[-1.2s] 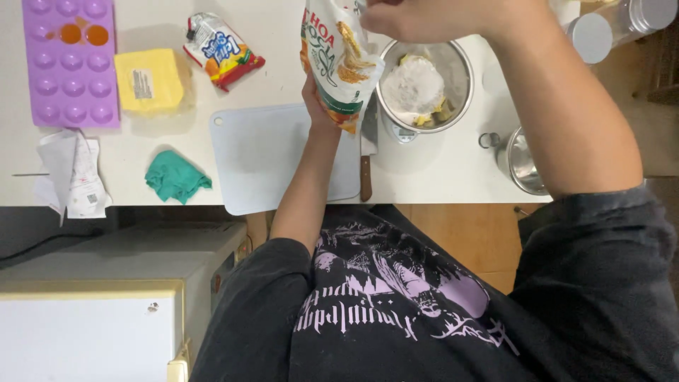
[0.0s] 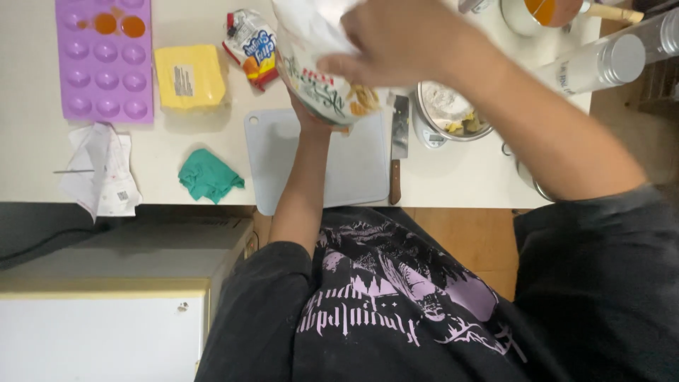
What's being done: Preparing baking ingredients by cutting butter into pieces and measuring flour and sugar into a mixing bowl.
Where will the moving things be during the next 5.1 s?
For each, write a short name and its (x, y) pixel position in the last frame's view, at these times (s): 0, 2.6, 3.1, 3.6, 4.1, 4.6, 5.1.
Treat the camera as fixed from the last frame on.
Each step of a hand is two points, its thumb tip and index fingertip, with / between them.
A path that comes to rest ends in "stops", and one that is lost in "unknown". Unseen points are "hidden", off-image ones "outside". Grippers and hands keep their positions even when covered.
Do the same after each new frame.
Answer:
white flour bag with green and orange print: (331, 66) (373, 38) stops
left hand: (306, 63)/(324, 45) (274, 172)/(274, 160) (284, 153)/(284, 143) (324, 170)/(328, 162) (343, 180)/(346, 173) (375, 180)/(377, 177) (379, 180)/(380, 178)

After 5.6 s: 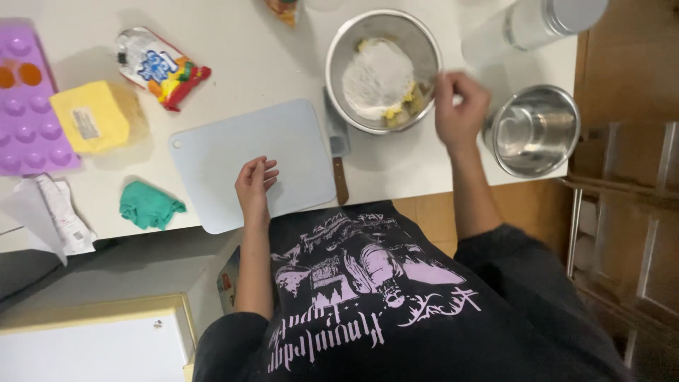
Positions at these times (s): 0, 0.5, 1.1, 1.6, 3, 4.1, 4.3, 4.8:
icing sugar packet: (160, 68) (160, 68) (126, 50) (229, 159) (263, 193) (249, 176) (242, 173) (220, 168)
small black binder clip: (122, 57) (122, 57) hidden hidden (365, 174) hidden hidden (350, 184)
left hand: (260, 165)/(264, 160) (201, 165)/(208, 159) (144, 55)/(125, 53) (221, 183)/(208, 158) (240, 192)/(258, 182) (229, 189)/(253, 165) (229, 184)/(250, 162) (246, 168)/(246, 158)
right hand: (439, 76)/(432, 89) (210, 158)/(202, 152) (229, 166)/(229, 159) (240, 162)/(244, 144) (357, 181)/(366, 167) (251, 180)/(267, 188) (237, 186)/(254, 200) (232, 188)/(250, 197)

